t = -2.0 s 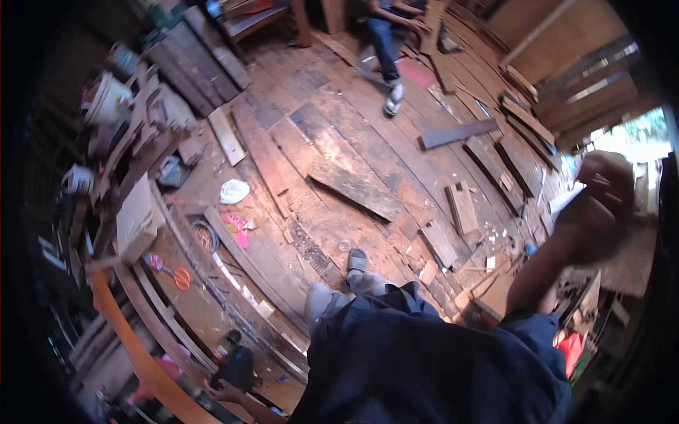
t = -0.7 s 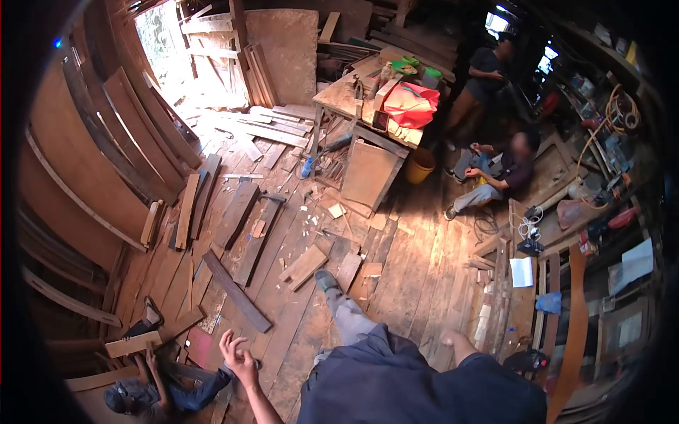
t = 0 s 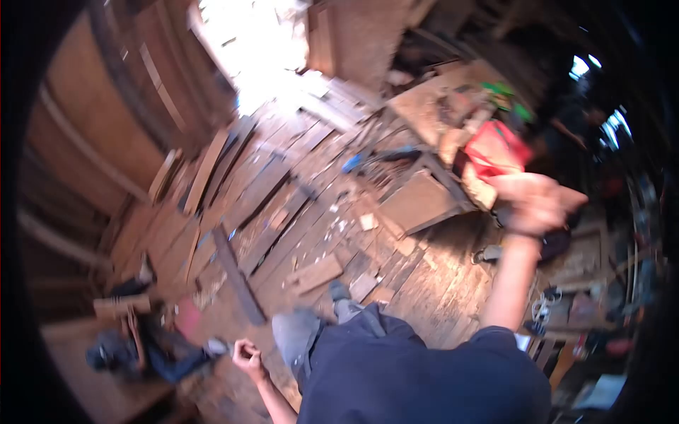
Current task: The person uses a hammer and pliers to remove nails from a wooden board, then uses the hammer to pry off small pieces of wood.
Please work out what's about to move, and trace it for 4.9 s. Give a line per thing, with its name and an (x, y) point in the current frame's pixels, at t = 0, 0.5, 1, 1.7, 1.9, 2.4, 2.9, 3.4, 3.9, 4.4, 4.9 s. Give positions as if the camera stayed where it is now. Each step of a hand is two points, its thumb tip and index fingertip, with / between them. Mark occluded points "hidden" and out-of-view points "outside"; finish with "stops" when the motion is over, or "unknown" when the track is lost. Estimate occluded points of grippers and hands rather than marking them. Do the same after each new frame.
left hand: (255, 348)/(249, 345) (212, 274)/(207, 272) (229, 218)/(226, 212) (278, 251)/(274, 257) (270, 247)/(266, 253) (267, 241)/(267, 242) (278, 248)/(281, 252) (274, 245)/(276, 249) (282, 258)/(285, 261) (280, 225)/(283, 223) (258, 239)/(255, 235)
right hand: (537, 173)/(515, 177) outside (405, 8)/(391, 14) (336, 227)/(345, 233) (335, 232)/(342, 238) (329, 220)/(339, 232) (333, 235)/(340, 248) (336, 208)/(342, 214) (362, 249)/(366, 255) (324, 201)/(326, 203) (312, 197)/(308, 186)

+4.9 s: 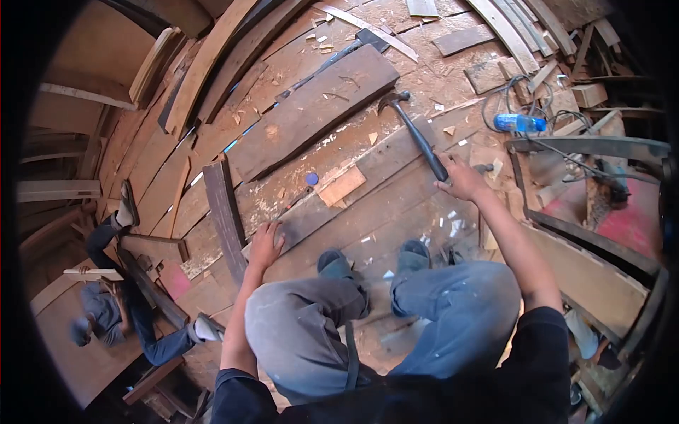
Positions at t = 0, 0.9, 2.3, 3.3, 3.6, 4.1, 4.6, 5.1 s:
black-handled claw hammer: (415, 134) (411, 137) (472, 139) (466, 127) (464, 129) (474, 138) (468, 154) (462, 155)
weathered board with a small wood block attached: (339, 193) (342, 199) (342, 189) (369, 216) (365, 209) (359, 202) (346, 194) (344, 194)
left hand: (283, 236)/(279, 223) (306, 238)/(285, 226) (304, 242)/(285, 211) (327, 272)/(321, 244) (317, 264)/(312, 238) (315, 250)/(304, 231) (312, 237)/(294, 212) (313, 238)/(293, 209)
right hand: (439, 184)/(439, 150) (419, 165)/(424, 162) (469, 161)/(471, 167) (462, 158)/(463, 157) (461, 156)/(462, 159) (468, 160)/(469, 164) (463, 171)/(466, 173) (453, 179)/(457, 177)

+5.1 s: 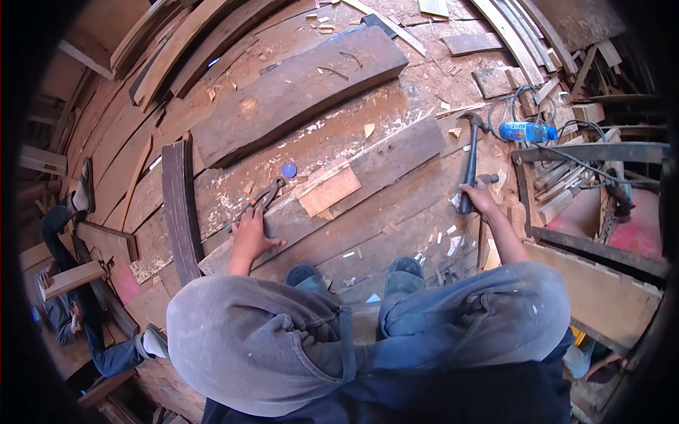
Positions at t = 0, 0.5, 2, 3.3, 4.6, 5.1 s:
black-handled claw hammer: (471, 159) (470, 160) (384, 126) (354, 115) (379, 118) (414, 148)
left hand: (284, 247)/(261, 208) (288, 251)/(263, 215) (274, 220)/(267, 205) stops
right hand: (461, 185)/(464, 184) (456, 188)/(460, 186) (351, 65)/(364, 77) (307, 65)/(320, 80) (361, 40)/(371, 52) (444, 85)/(446, 101)

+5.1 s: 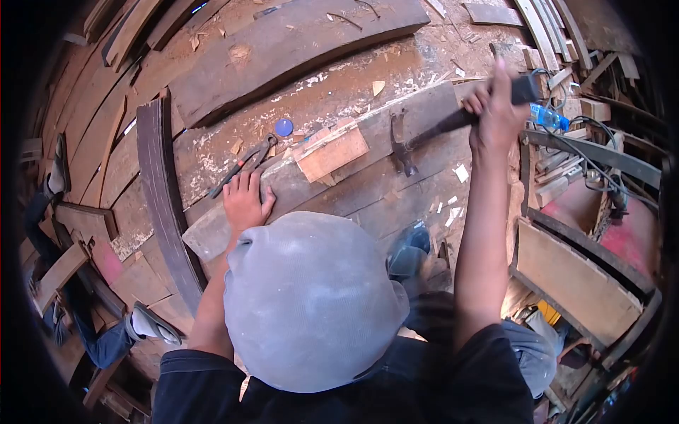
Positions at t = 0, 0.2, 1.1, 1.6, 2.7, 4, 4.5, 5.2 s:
black-handled claw hammer: (451, 123) (434, 100) (449, 114) (431, 94) (386, 65) (463, 151) outside outside
right hand: (498, 62)/(495, 79) (439, 15)/(443, 34) (522, 72)/(514, 92) (446, 13)/(451, 30) outside/(365, 7) (545, 156)/(532, 161) outside outside

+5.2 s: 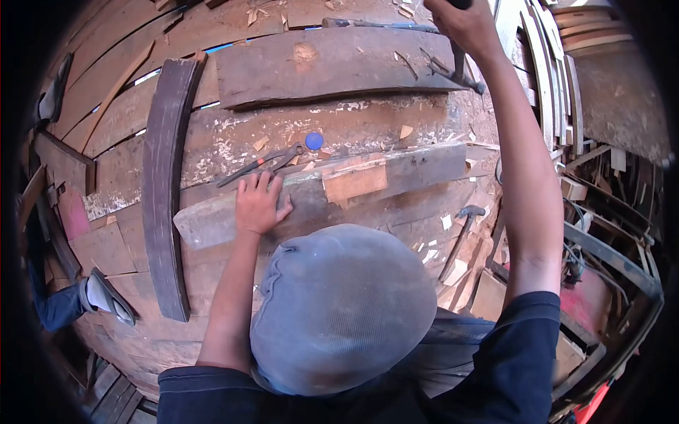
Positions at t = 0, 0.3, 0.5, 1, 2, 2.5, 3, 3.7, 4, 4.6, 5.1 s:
black-handled claw hammer: (457, 48) (423, 73) (418, 98) (437, 108) (439, 147) (479, 182) (461, 160) (458, 153) (460, 166) (457, 168) (455, 186)
right hand: outside/(437, 8) (373, 102)/(378, 99) (382, 150)/(388, 148) (396, 154)/(399, 153) (427, 74)/(432, 92) (542, 163)/(529, 177) (496, 104)/(494, 122) (496, 99)/(493, 110) (505, 129)/(501, 136) (513, 178)/(505, 182) (505, 217)/(497, 220)

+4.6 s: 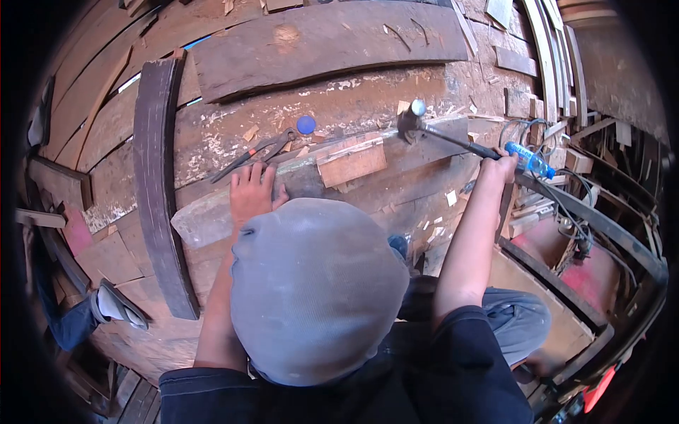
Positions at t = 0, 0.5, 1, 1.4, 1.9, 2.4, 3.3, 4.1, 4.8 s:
black-handled claw hammer: (459, 143) (458, 162) (457, 171) (467, 164) (469, 174) (450, 130) (466, 122) (501, 173) (481, 147)
right hand: (518, 153)/(510, 156) (511, 193)/(504, 196) (515, 202)/(507, 205) (539, 171)/(532, 173) (531, 130)/(513, 137) (486, 46)/(479, 58) (526, 63)/(515, 74) (600, 178)/(578, 180) (511, 123)/(507, 129)

